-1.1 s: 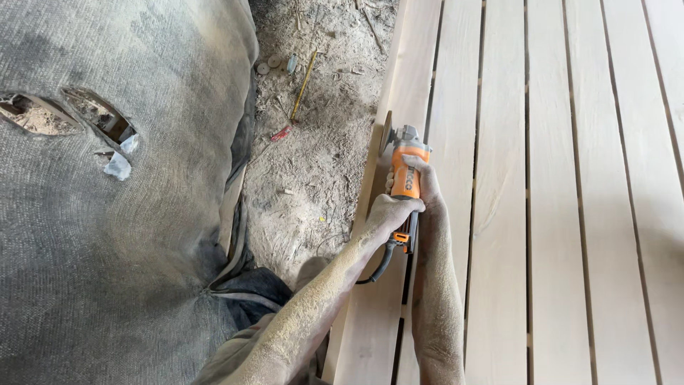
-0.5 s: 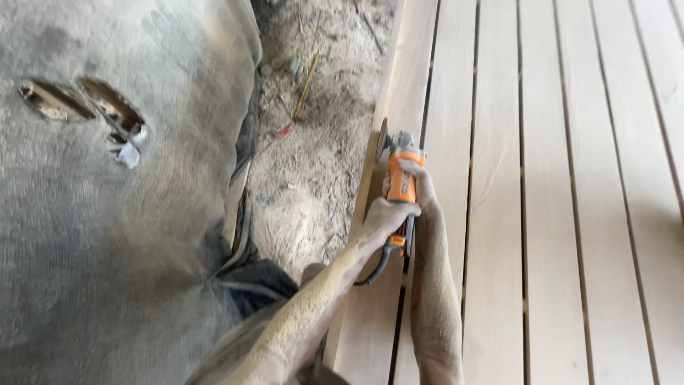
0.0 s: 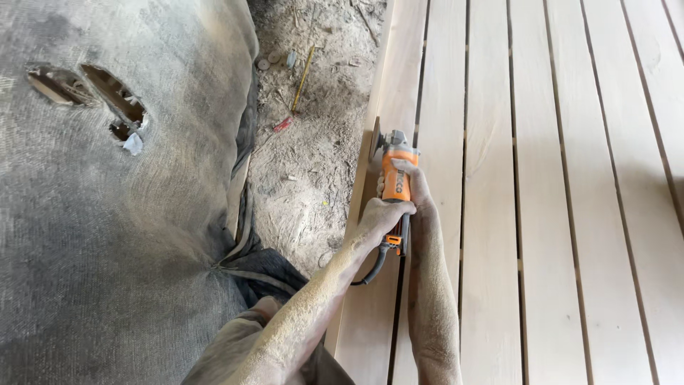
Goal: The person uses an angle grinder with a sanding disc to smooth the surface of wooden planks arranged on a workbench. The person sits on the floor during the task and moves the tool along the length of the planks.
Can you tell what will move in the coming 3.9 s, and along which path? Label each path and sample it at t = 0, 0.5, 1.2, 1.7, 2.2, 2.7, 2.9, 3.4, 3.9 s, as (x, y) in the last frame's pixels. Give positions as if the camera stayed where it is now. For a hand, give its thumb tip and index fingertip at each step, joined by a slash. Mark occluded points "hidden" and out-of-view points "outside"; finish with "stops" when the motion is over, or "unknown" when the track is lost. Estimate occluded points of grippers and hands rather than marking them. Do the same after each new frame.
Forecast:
orange angle grinder with sanding disc: (397, 176) (391, 239) (375, 321) outside outside outside outside outside outside
left hand: (414, 208)/(407, 215) (408, 276)/(402, 278) (393, 382)/(385, 376) outside outside outside outside outside (357, 359)/(340, 358)
right hand: (395, 161)/(386, 163) (390, 218)/(380, 213) (375, 299)/(364, 294) (367, 375)/(358, 359) outside outside outside outside outside

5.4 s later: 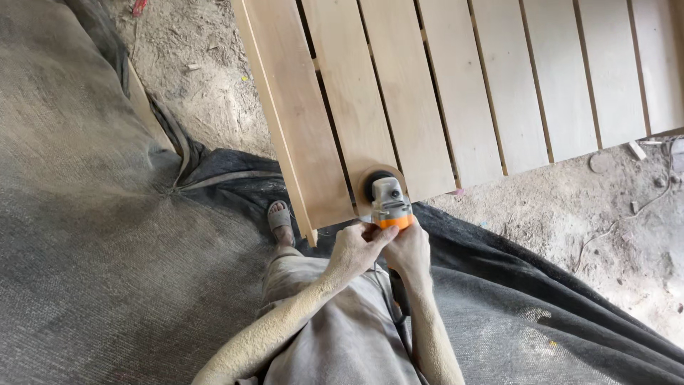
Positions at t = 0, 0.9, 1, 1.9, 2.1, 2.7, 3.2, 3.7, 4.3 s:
orange angle grinder with sanding disc: (394, 219) (400, 196) (396, 190) (399, 211) (378, 186) (387, 216) (348, 182) (387, 235) (407, 229)
left hand: (394, 233)/(383, 233) (404, 203)/(395, 210) (398, 198)/(391, 208) (401, 217)/(393, 219) (380, 192)/(373, 201) (391, 222)/(382, 229) (350, 185)/(347, 194) (389, 244)/(379, 248) (408, 236)/(400, 239)
right hand: (377, 229)/(393, 225) (383, 204)/(402, 200) (379, 201)/(399, 199) (382, 221)/(400, 214) (364, 197)/(379, 196) (369, 225)/(384, 222) (337, 191)/(353, 198) (371, 237)/(385, 234) (392, 228)/(404, 227)

